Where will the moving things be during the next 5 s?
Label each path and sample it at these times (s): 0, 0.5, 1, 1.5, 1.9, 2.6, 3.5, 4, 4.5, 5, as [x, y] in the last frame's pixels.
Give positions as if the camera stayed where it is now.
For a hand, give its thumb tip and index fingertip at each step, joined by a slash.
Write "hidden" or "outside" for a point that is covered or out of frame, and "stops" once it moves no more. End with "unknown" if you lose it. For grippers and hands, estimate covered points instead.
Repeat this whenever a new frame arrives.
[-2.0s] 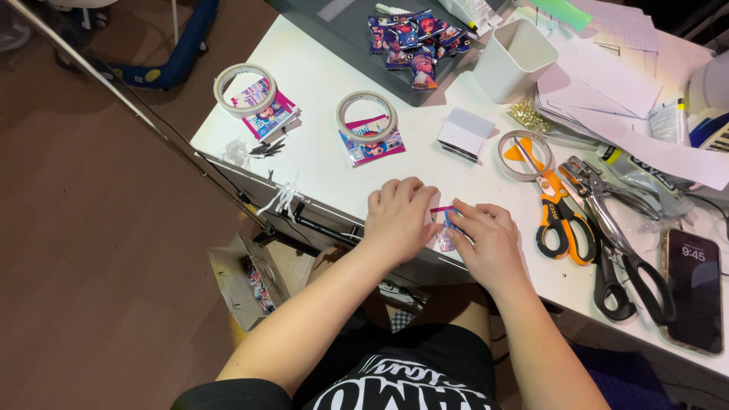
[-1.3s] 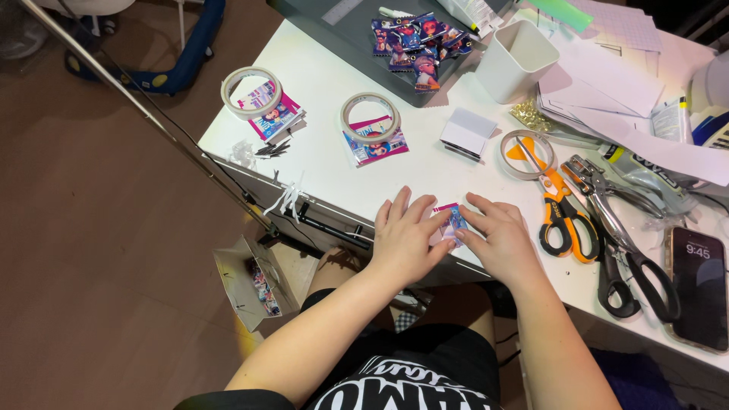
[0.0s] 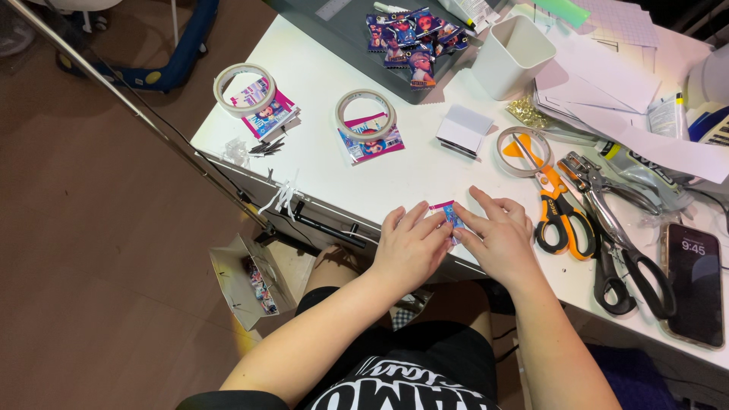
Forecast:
pink and blue printed paper wrapper: [447, 222] [448, 222] [447, 221] [449, 221] [451, 222] [483, 247] [448, 234] [461, 189] [482, 136] [456, 135]
left hand: [448, 242]/[449, 226] [448, 242]/[449, 227] [449, 241]/[449, 227] [451, 242]/[450, 231] [451, 246]/[452, 230] [456, 247]/[450, 244] [442, 202]/[444, 210] [432, 189]/[437, 191] [433, 196]/[430, 187] [434, 204]/[435, 196]
right hand: [457, 231]/[455, 206] [460, 230]/[454, 206] [458, 231]/[454, 207] [464, 232]/[461, 211] [454, 204]/[464, 191] [485, 237]/[482, 215] [466, 236]/[462, 241] [463, 210]/[466, 202] [477, 160]/[487, 166] [478, 149]/[469, 150]

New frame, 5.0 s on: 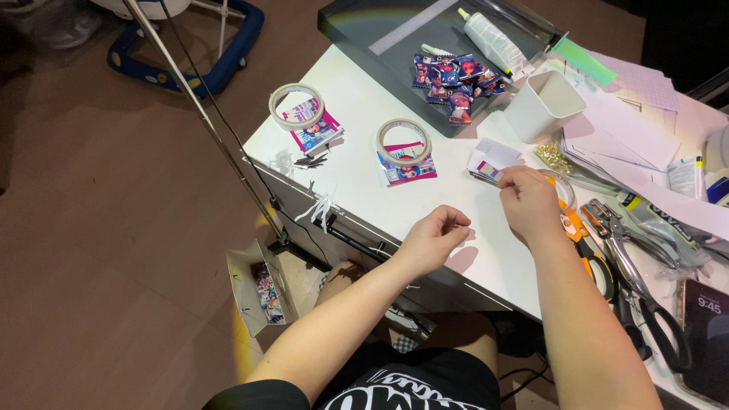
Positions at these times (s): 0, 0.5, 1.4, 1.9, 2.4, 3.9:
pink and blue printed paper wrapper: [407, 163] [409, 164] [481, 231] [490, 251] [487, 266] [468, 239]
left hand: [465, 232]/[466, 225] [402, 185]/[404, 171] [449, 222]/[456, 223] [464, 252]/[476, 242] [472, 251]/[478, 229] [470, 246]/[466, 235]
right hand: [508, 187]/[500, 187] [491, 200]/[489, 191] [486, 250]/[519, 213] [491, 260]/[506, 239] [498, 260]/[506, 237] [486, 258]/[491, 250]

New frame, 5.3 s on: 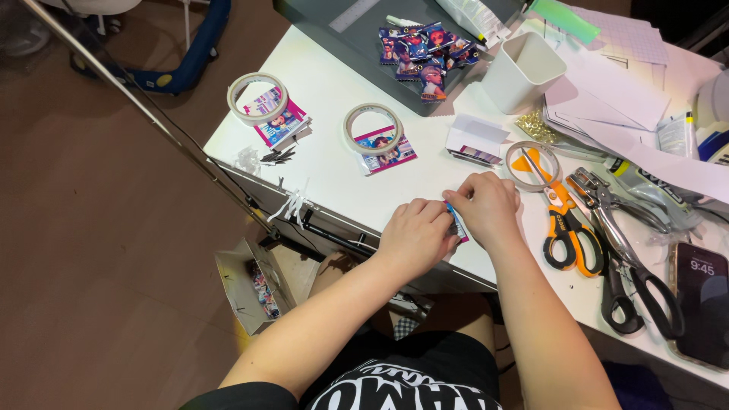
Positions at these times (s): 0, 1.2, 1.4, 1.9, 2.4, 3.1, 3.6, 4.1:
pink and blue printed paper wrapper: [452, 223] [456, 226] [453, 225] [446, 233] [451, 230] [452, 232] [468, 221] [470, 229]
left hand: [452, 236]/[446, 221] [460, 240]/[445, 224] [454, 232]/[445, 220] [437, 228]/[445, 224] [443, 225]/[440, 224] [445, 222]/[444, 219] [461, 239]/[454, 234] [459, 236]/[467, 224]
right hand: [448, 198]/[460, 202] [449, 206]/[461, 194] [462, 227]/[472, 206] [436, 256]/[450, 246] [457, 244]/[455, 237] [461, 240]/[458, 234] [471, 232]/[481, 224] [477, 239]/[480, 220]

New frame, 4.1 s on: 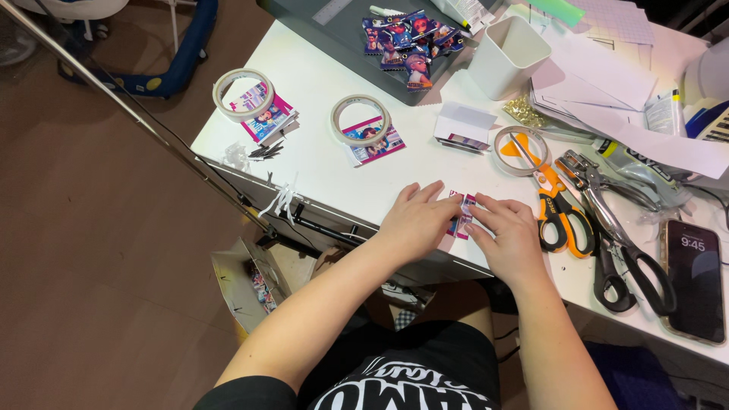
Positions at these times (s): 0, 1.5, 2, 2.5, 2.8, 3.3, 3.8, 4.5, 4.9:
pink and blue printed paper wrapper: [460, 215] [456, 204] [455, 201] [458, 204] [456, 204] [460, 205] [460, 204] [459, 206] [467, 193]
left hand: [449, 223]/[457, 211] [456, 220]/[454, 200] [457, 219]/[457, 199] [454, 217]/[456, 199] [454, 218]/[456, 200] [458, 218]/[457, 202] [458, 218]/[457, 197] [450, 213]/[450, 173] [448, 197]/[444, 162]
right hand: [468, 225]/[470, 206] [472, 223]/[472, 220] [468, 222]/[465, 220] [471, 229]/[466, 222] [472, 230]/[465, 224] [476, 216]/[474, 209] [466, 193]/[465, 178] [471, 205]/[478, 189] [470, 203]/[482, 180]

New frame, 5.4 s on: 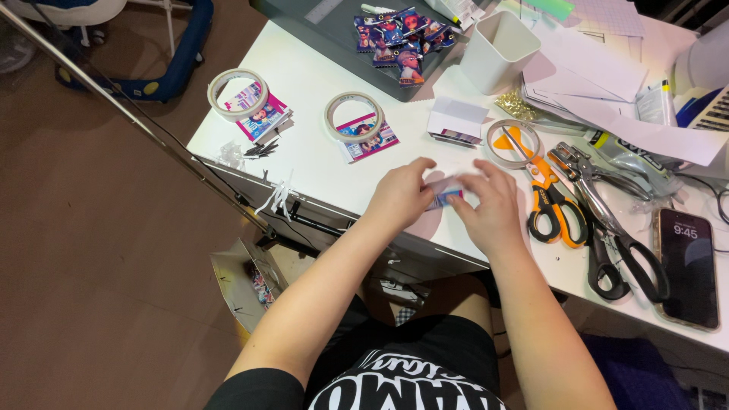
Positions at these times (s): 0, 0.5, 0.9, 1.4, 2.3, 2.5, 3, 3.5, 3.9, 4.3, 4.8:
pink and blue printed paper wrapper: [445, 194] [431, 194] [428, 190] [429, 188] [432, 193] [432, 193] [432, 193] [434, 194] [433, 195] [434, 195] [428, 197]
left hand: [429, 190]/[431, 167] [420, 196]/[412, 188] [422, 206]/[412, 190] [424, 209]/[432, 187] [424, 209]/[432, 190] [423, 210]/[431, 195] [422, 213]/[428, 202] [422, 213]/[429, 201] [423, 213]/[428, 201] [420, 214]/[428, 204] [409, 201]/[408, 185]
right hand: [451, 199]/[461, 185] [435, 218]/[446, 186] [436, 207]/[447, 189] [441, 208]/[437, 201] [441, 207]/[459, 177] [443, 205]/[459, 177] [444, 199]/[458, 172] [433, 170]/[452, 148] [443, 202]/[454, 164] [449, 209]/[447, 182] [436, 208]/[433, 187]

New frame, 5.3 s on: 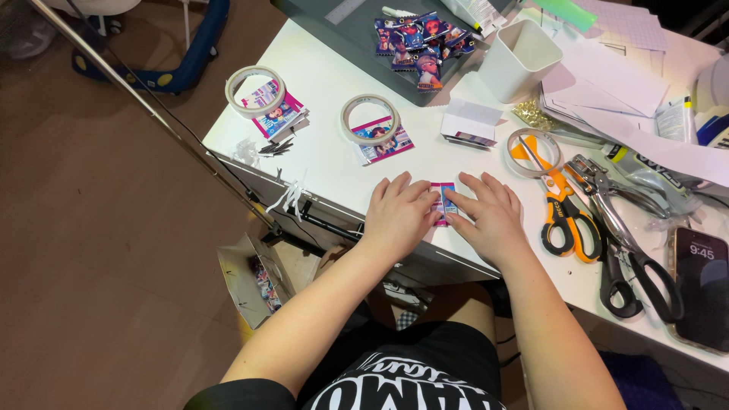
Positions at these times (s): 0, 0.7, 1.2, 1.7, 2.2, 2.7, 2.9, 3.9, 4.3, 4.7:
left hand: [436, 214]/[436, 195] [437, 212]/[439, 191] [437, 212]/[440, 186] [438, 215]/[438, 199] [439, 215]/[437, 195] [437, 216]/[438, 196] [435, 217]/[438, 196] [442, 214]/[439, 199] [443, 216]/[438, 199] [444, 224]/[442, 211]
right hand: [450, 218]/[446, 193] [451, 221]/[450, 188] [451, 222]/[448, 189] [451, 221]/[448, 189] [452, 222]/[447, 188] [450, 216]/[449, 187] [447, 215]/[449, 187] [452, 208]/[449, 187] [444, 205]/[450, 188] [445, 191]/[450, 186]

